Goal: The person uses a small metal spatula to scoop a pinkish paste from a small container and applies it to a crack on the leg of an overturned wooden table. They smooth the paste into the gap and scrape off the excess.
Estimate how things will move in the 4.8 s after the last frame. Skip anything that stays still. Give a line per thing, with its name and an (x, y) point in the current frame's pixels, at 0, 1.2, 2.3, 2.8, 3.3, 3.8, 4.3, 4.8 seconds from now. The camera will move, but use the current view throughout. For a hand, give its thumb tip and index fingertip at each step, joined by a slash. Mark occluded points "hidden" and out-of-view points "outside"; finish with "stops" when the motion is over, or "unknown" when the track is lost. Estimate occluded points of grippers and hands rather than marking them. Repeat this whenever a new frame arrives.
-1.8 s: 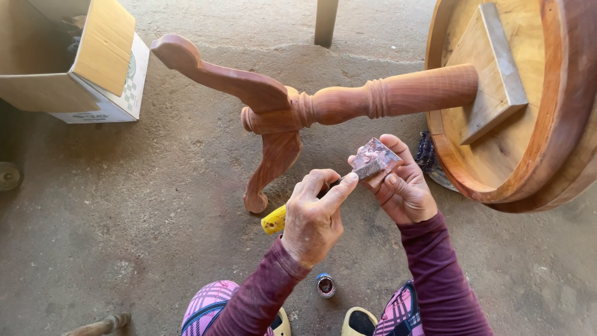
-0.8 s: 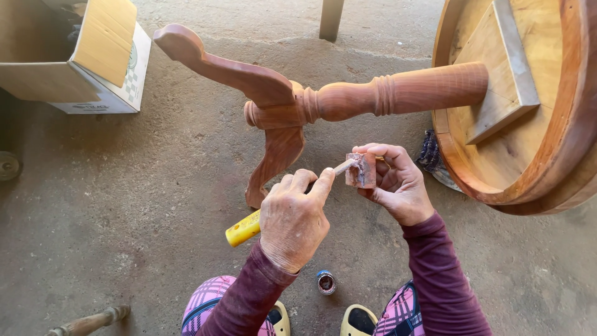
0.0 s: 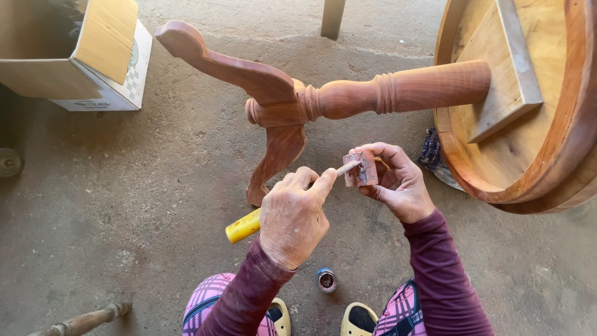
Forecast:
metal spatula with yellow handle: (294, 198) (315, 196) (308, 198) (307, 201) (304, 204) (275, 183) (293, 234) (282, 236)
small wooden block with pink paste: (360, 169) (371, 163) (365, 160) (368, 159) (368, 158) (418, 136) (350, 225) (342, 237)
left hand: (318, 198)/(333, 170) (331, 199)/(346, 174) (327, 197)/(340, 178) (323, 201)/(337, 181) (322, 203)/(335, 183) (291, 184)/(289, 156) (299, 237)/(297, 223) (297, 234)/(297, 218)
right hand: (361, 189)/(365, 151) (382, 176)/(376, 144) (379, 174)/(368, 154) (384, 168)/(370, 150) (385, 167)/(369, 148) (423, 148)/(420, 120) (352, 238)/(358, 216) (345, 252)/(349, 228)

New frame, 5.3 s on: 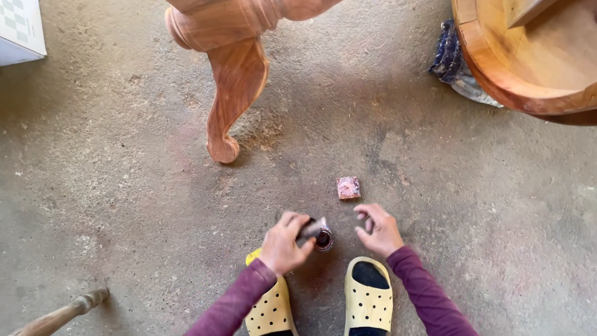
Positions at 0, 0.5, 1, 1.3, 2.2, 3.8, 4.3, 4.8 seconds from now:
metal spatula with yellow handle: (289, 239) (298, 256) (297, 250) (301, 241) (310, 246) hidden hidden hidden
small wooden block with pink paste: (348, 188) (348, 188) (348, 188) (348, 188) (348, 188) (346, 185) (290, 138) (257, 130)
small dark jar lid: (304, 239) (324, 242) (326, 239) (327, 240) (325, 248) hidden hidden hidden
left hand: (311, 240)/(305, 216) (313, 261)/(321, 236) (311, 246)/(315, 231) (319, 238)/(313, 235) (320, 244)/(318, 235) unknown
right hand: (362, 227)/(359, 208) (336, 245)/(335, 228) (335, 239)/(333, 229) (332, 238)/(331, 229) (337, 250)/(334, 229) (353, 203)/(359, 170) (304, 156)/(303, 113) (268, 144)/(263, 112)

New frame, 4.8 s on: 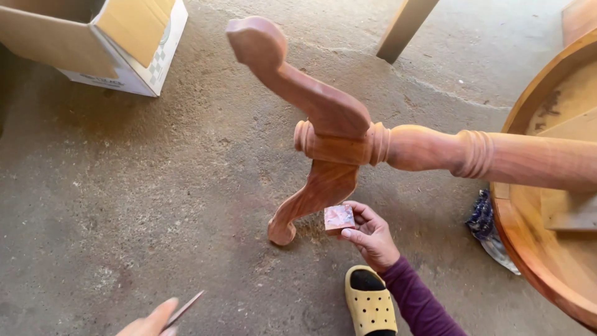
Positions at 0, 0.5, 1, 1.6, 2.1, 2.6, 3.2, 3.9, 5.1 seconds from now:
metal spatula with yellow handle: hidden (301, 227) (332, 216) (350, 232) (354, 237) (346, 239) (335, 242) (349, 252) (308, 216)
small wooden block with pink paste: (339, 218) (374, 202) (370, 212) (386, 211) (385, 213) (409, 202) (408, 203) (385, 213) (386, 212)
right hand: (346, 233)/(345, 204) (386, 211)/(375, 191) (381, 222)/(369, 200) (396, 226)/(382, 203) (395, 228)/(380, 204) (419, 218)/(404, 193) (430, 213)/(396, 193) (394, 231)/(389, 202) (391, 230)/(394, 197)

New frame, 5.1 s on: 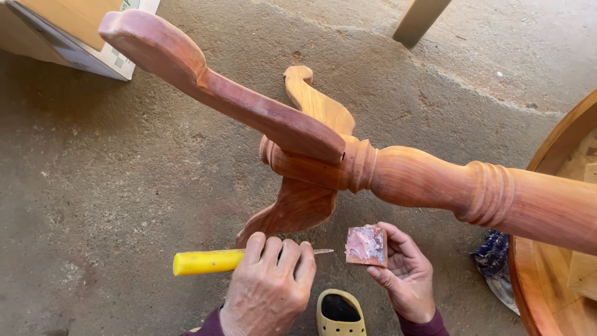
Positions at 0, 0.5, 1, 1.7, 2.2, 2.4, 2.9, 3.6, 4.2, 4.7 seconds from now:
metal spatula with yellow handle: (252, 259) (260, 249) (265, 250) (259, 260) (255, 258) (255, 257) (258, 250) (280, 228) (299, 220) (306, 223)
small wooden block with pink paste: (367, 245) (363, 244) (361, 246) (354, 248) (351, 248) (351, 247) (351, 240) (307, 261) (312, 273) (317, 269)
left hand: (304, 268)/(302, 245) (317, 260)/(310, 241) (322, 266)/(314, 249) (316, 264)/(311, 243) (313, 262)/(308, 244) (314, 267)/(307, 247) (305, 268)/(302, 261) (286, 222)/(290, 204) (310, 209)/(302, 189) (317, 202)/(308, 181)
right hand: (370, 270)/(383, 222) (366, 268)/(377, 222) (364, 270)/(374, 225) (356, 273)/(369, 229) (353, 272)/(366, 229) (353, 273)/(365, 229) (351, 266)/(366, 225) (312, 278)/(319, 247) (312, 286)/(314, 258) (312, 282)/(322, 248)

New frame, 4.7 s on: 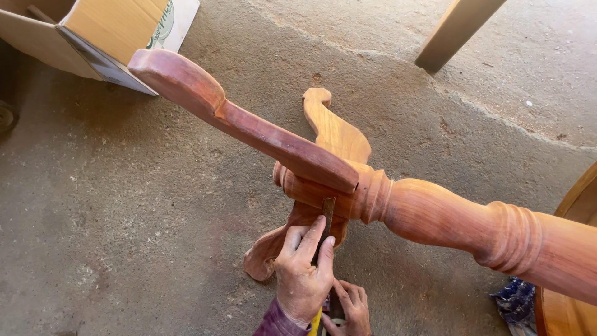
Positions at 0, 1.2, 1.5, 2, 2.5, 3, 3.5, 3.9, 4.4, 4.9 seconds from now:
metal spatula with yellow handle: (317, 261) (318, 266) (313, 268) (272, 252) (251, 236) (264, 227) (266, 225) (267, 224) (247, 230) (241, 238)
left hand: (330, 240)/(322, 217) (333, 240)/(330, 215) (329, 240)/(326, 216) (295, 243)/(301, 217) (294, 238)/(300, 214) (307, 235)/(311, 213) (311, 231)/(314, 211) (313, 232)/(313, 218) (291, 232)/(299, 210) (265, 225)/(268, 210)
right hand: (321, 314)/(333, 279) (327, 318)/(340, 277) (334, 319)/(348, 277) (383, 299)/(398, 268) (402, 248)/(434, 179) (406, 244)/(441, 178) stops

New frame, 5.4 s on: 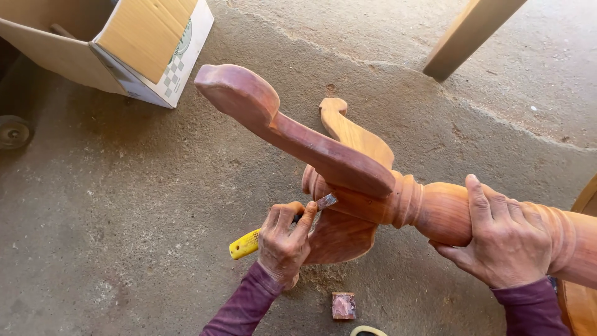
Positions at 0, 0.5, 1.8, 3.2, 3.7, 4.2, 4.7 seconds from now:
metal spatula with yellow handle: (285, 225) (285, 223) (312, 230) (287, 201) (301, 195) (317, 198) (286, 227)
left hand: (308, 214)/(313, 199) (310, 213)/(315, 197) (323, 223)/(321, 203) (326, 207)/(323, 204) (338, 198)/(339, 199) (350, 199)/(349, 208) (332, 216)/(327, 217)
right hand: (436, 242)/(473, 176) (434, 242)/(472, 178) (440, 242)/(477, 179) (450, 236)/(487, 175) stops

